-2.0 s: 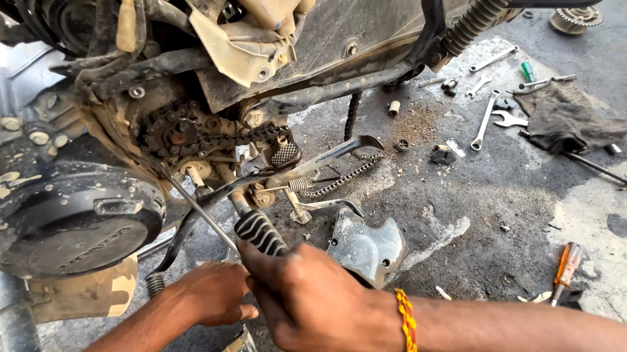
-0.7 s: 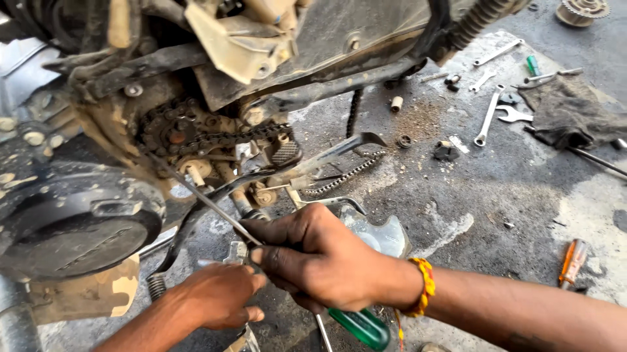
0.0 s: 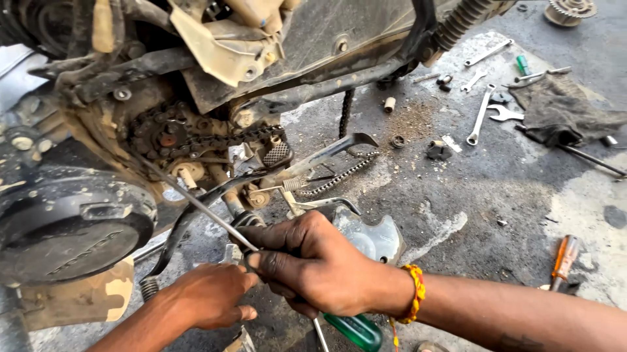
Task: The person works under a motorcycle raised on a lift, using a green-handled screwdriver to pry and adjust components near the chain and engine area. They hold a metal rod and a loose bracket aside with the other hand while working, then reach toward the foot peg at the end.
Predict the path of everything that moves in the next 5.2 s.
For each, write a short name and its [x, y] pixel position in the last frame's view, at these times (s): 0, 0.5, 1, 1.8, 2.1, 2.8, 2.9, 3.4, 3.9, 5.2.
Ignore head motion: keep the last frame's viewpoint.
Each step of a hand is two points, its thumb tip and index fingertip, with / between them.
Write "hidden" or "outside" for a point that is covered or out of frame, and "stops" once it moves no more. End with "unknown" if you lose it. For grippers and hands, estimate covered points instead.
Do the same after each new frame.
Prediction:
green-handled long screwdriver: [252, 247] [258, 250] [255, 253] [226, 253] [194, 266] [217, 253] [212, 259] [212, 263] [212, 260] [361, 255]
left hand: [254, 318]/[248, 289] [251, 319]/[245, 289] [251, 320]/[245, 289] [248, 323]/[235, 306] [244, 324]/[246, 307] [245, 331]/[237, 312] [244, 331]/[233, 311] [247, 340]/[240, 315] [250, 333]/[244, 314] [248, 336]/[239, 309]
right hand: [255, 262]/[227, 249] [258, 265]/[246, 277] [256, 266]/[235, 268] [224, 271]/[212, 280] [186, 284]/[180, 272] [204, 266]/[195, 277] [206, 266]/[194, 269] [199, 280]/[187, 267] [199, 277]/[180, 263] [385, 276]/[371, 258]

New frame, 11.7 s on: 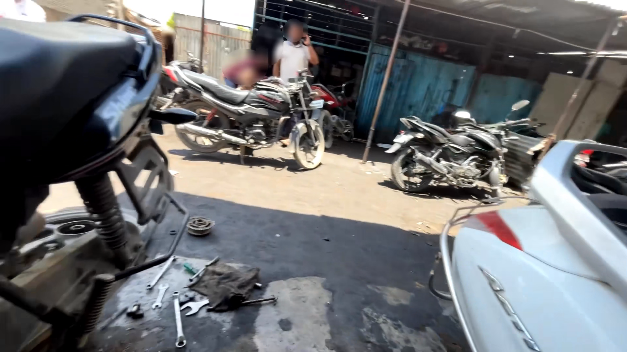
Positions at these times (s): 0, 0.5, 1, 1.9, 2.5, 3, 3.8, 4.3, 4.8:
green-handled long screwdriver: hidden [547, 104] [231, 248] outside outside outside outside outside outside
right hand: [538, 106]/[529, 111] [519, 91]/[512, 96] [245, 244]/[250, 245] outside outside outside outside outside outside

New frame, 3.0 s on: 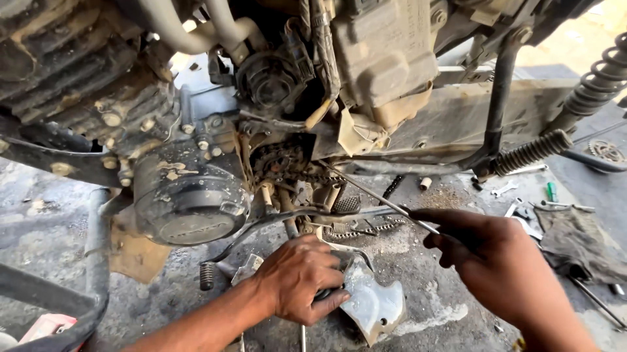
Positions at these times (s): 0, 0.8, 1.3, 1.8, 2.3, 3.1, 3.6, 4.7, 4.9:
green-handled long screwdriver: [431, 230] [440, 317] [380, 240] [488, 336] [442, 284] [386, 289] [390, 288] [405, 293] [452, 252]
left hand: [343, 299]/[321, 292] [303, 261]/[308, 253] unknown
right hand: [448, 244]/[421, 204] [390, 285]/[395, 275] [400, 268]/[396, 264] [410, 273]/[420, 258] [419, 252]/[417, 243] [366, 256]/[373, 255] [368, 255]/[375, 255] [377, 256]/[370, 266] [448, 227]/[416, 218]

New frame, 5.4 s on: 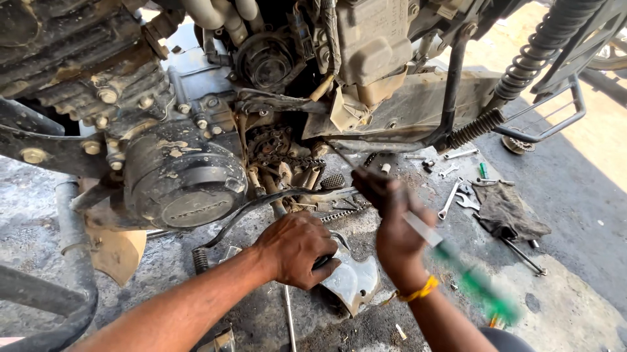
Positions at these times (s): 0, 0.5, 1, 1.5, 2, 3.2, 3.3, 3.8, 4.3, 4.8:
green-handled long screwdriver: [421, 228] [434, 206] [377, 263] [385, 262] [407, 236] [301, 259] [313, 266] [380, 263] [389, 258] [355, 267]
left hand: [334, 264]/[313, 264] [332, 261]/[318, 260] [329, 259]/[312, 262] [332, 262]/[312, 264] [332, 263]/[312, 263] [322, 269]/[328, 247] [323, 265]/[328, 245] [331, 266]/[313, 263] [329, 263]/[311, 263] [322, 264]/[315, 261]
right hand: [395, 183]/[371, 178] [404, 166]/[392, 169] [354, 195]/[343, 186] [355, 199]/[348, 179] [354, 187]/[342, 177] [309, 211]/[318, 198] [308, 206]/[318, 195] [351, 202]/[345, 184] [353, 203]/[348, 183] [318, 215]/[311, 190]

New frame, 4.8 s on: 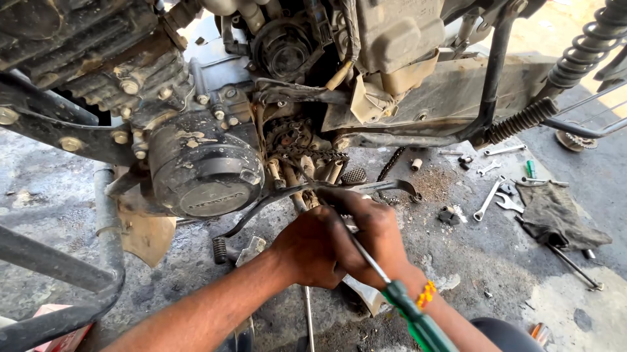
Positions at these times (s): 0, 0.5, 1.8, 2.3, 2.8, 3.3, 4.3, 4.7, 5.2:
green-handled long screwdriver: [372, 264] [336, 250] [366, 264] [386, 257] [390, 254] [383, 256] [435, 239] [469, 208] [470, 198]
left hand: [341, 258]/[334, 255] [342, 261]/[351, 246] [345, 260]/[329, 255] [352, 261]/[344, 252] stops
right hand: [336, 207]/[330, 181] [300, 208]/[294, 182] [338, 221]/[336, 204] [350, 211]/[347, 200] [352, 207]/[350, 197] [348, 216]/[345, 204] [398, 181]/[392, 173] [418, 166]/[403, 155] [421, 155]/[397, 158]

